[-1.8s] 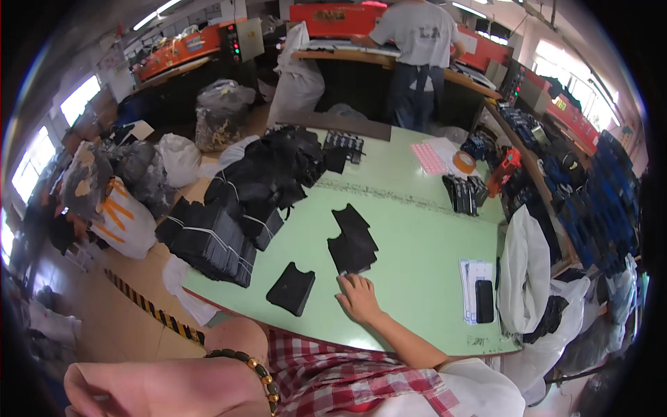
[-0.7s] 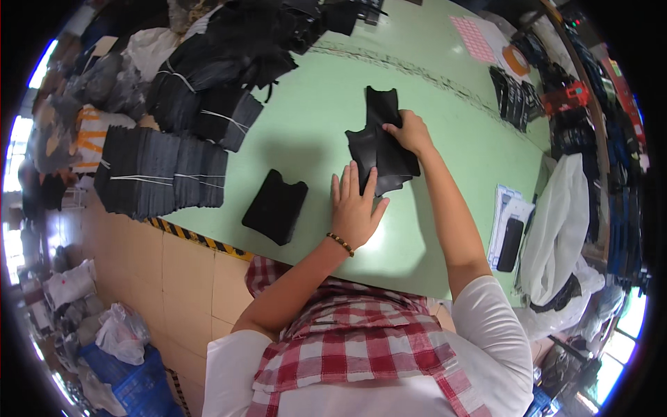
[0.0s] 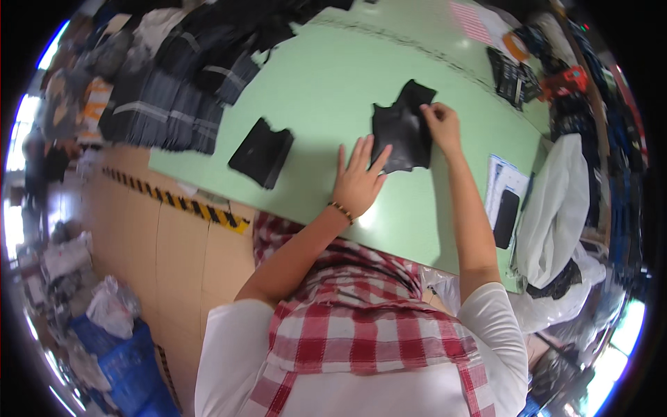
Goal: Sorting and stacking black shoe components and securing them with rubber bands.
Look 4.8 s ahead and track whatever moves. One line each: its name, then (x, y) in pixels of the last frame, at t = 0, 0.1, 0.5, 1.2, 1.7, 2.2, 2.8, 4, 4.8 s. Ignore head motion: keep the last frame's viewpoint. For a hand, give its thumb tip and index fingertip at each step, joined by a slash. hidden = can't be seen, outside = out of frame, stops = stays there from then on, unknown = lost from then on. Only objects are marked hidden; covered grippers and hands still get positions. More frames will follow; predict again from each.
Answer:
stack of black leather pieces: (416, 99) (424, 95) (359, 141) (296, 191) (305, 196) (310, 194) (315, 191) (314, 193) (313, 197)
loose black leather pieces: (401, 138) (397, 141) (397, 141) (397, 141) (397, 141) (397, 141) (409, 141) (416, 143) (410, 141)
left hand: (383, 177)/(387, 147) (389, 177)/(392, 151) (347, 168)/(371, 164) (315, 160)/(350, 149) (312, 163)/(349, 153) (305, 161)/(344, 153) (303, 161)/(345, 153) (306, 161)/(351, 157) (310, 162)/(356, 159)
right hand: (423, 106)/(428, 115) (444, 97)/(448, 102) (417, 120)/(416, 126) (414, 144)/(439, 142) (428, 160)/(444, 156) (380, 163)/(390, 153) (423, 153)/(433, 158) (430, 153)/(438, 157) (409, 154)/(434, 151)

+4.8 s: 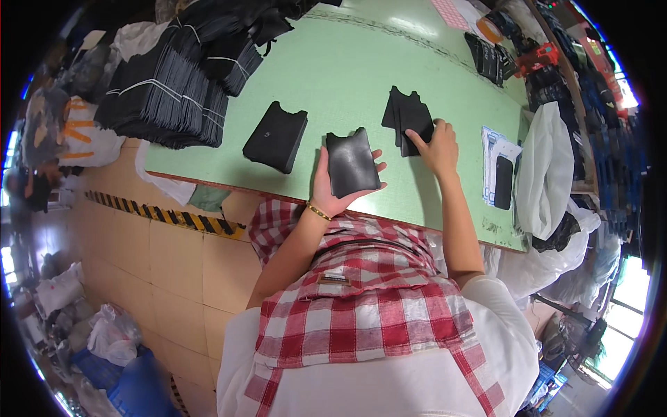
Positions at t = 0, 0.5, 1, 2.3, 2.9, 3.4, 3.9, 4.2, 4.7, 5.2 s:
loose black leather pieces: (409, 121) (417, 122) (409, 112) (412, 119) (407, 111) (407, 111) (407, 111) (404, 113) (422, 114) (387, 132)
left hand: (319, 145)/(363, 140) (318, 144)/(360, 139) (317, 145)/(357, 139) (317, 144)/(362, 141) (314, 147)/(359, 141) (332, 165)/(351, 147) (311, 147)/(358, 142) (311, 146)/(359, 143) (308, 148)/(356, 141) (312, 146)/(357, 137)
right hand: (409, 133)/(430, 128) (443, 133)/(448, 134) (395, 142)/(389, 148) (433, 125)/(442, 130) (392, 143)/(387, 150) (398, 153)/(398, 154) (388, 149)/(387, 150) (408, 117)/(431, 113) (430, 116)/(432, 119) (395, 134)/(392, 135)

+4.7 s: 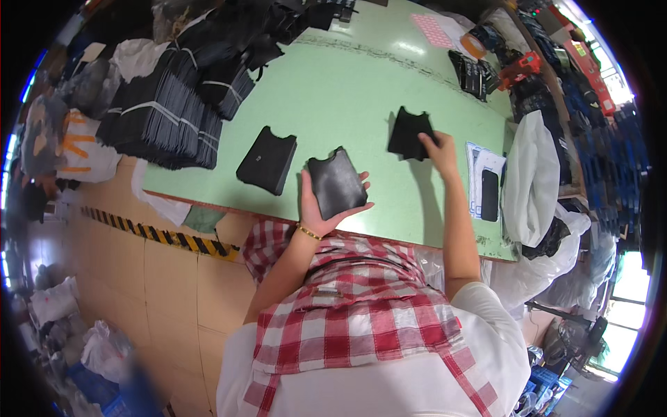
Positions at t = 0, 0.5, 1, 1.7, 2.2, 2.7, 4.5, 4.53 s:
stack of black leather pieces: (337, 183) (335, 186) (339, 184) (342, 185) (352, 194) (378, 174) (262, 152) (264, 153)
loose black leather pieces: (411, 134) (375, 153) (424, 155) hidden hidden hidden hidden hidden
left hand: (301, 169)/(347, 162) (305, 168)/(348, 158) (305, 167)/(351, 161) (301, 168)/(352, 162) (330, 154)/(375, 172) (362, 181)/(358, 167) (245, 166)/(253, 158) (247, 168)/(256, 160)
right hand: (418, 136)/(421, 139) (382, 154)/(380, 155) (429, 155)/(430, 152) (409, 135)/(408, 121) (360, 192)/(357, 177) (383, 181)/(390, 166) (278, 126)/(281, 128) (279, 128)/(282, 130)

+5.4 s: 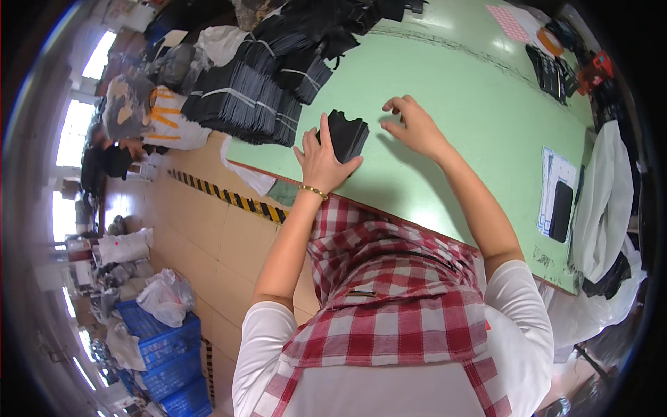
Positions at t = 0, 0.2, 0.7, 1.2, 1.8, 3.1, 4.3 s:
left hand: (358, 161)/(321, 115) (349, 163)/(317, 111) (345, 166)/(307, 117) (346, 163)/(310, 129) (352, 142)/(310, 98) (351, 146)/(322, 108) (370, 122)/(359, 120)
right hand: (385, 127)/(387, 114) (398, 147)/(396, 137) (319, 107)/(344, 130) (328, 104)/(338, 126) (401, 143)/(396, 144) (451, 162)/(446, 163) (376, 217)/(362, 209)

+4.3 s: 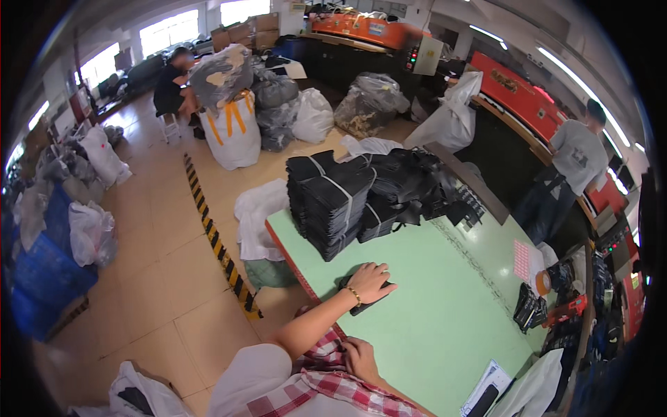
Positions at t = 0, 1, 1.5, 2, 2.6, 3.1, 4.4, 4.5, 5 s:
left hand: (392, 288)/(382, 281) (376, 283)/(372, 279) (378, 281)/(374, 277) (375, 281)/(371, 277) (376, 284)/(369, 281) (394, 264)/(393, 226) (333, 299)/(391, 288) (333, 301)/(393, 288) (364, 310)/(371, 257)
right hand: (346, 355)/(343, 344) (330, 357)/(330, 345) (330, 361)/(329, 353) (329, 359)/(330, 348) (330, 362)/(329, 351) (345, 356)/(343, 349) (336, 355)/(339, 345) stops

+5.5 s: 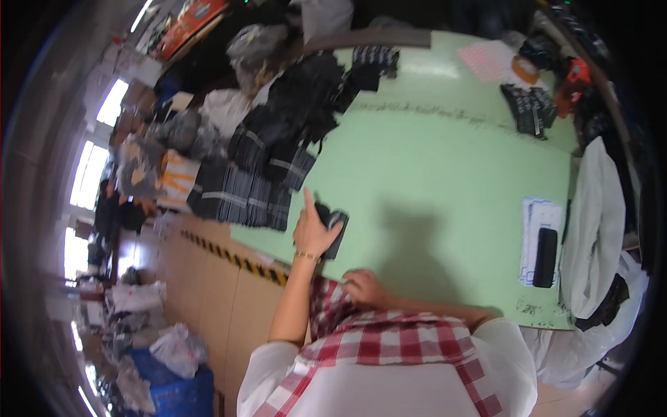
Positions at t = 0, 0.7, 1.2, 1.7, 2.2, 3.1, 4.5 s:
left hand: (338, 225)/(302, 188) (296, 195)/(251, 163) unknown
right hand: (349, 294)/(344, 288) (356, 291)/(348, 286) (359, 291)/(350, 284) (360, 292)/(352, 282) (359, 294)/(350, 287) (397, 232)/(401, 215) (431, 235)/(437, 235)

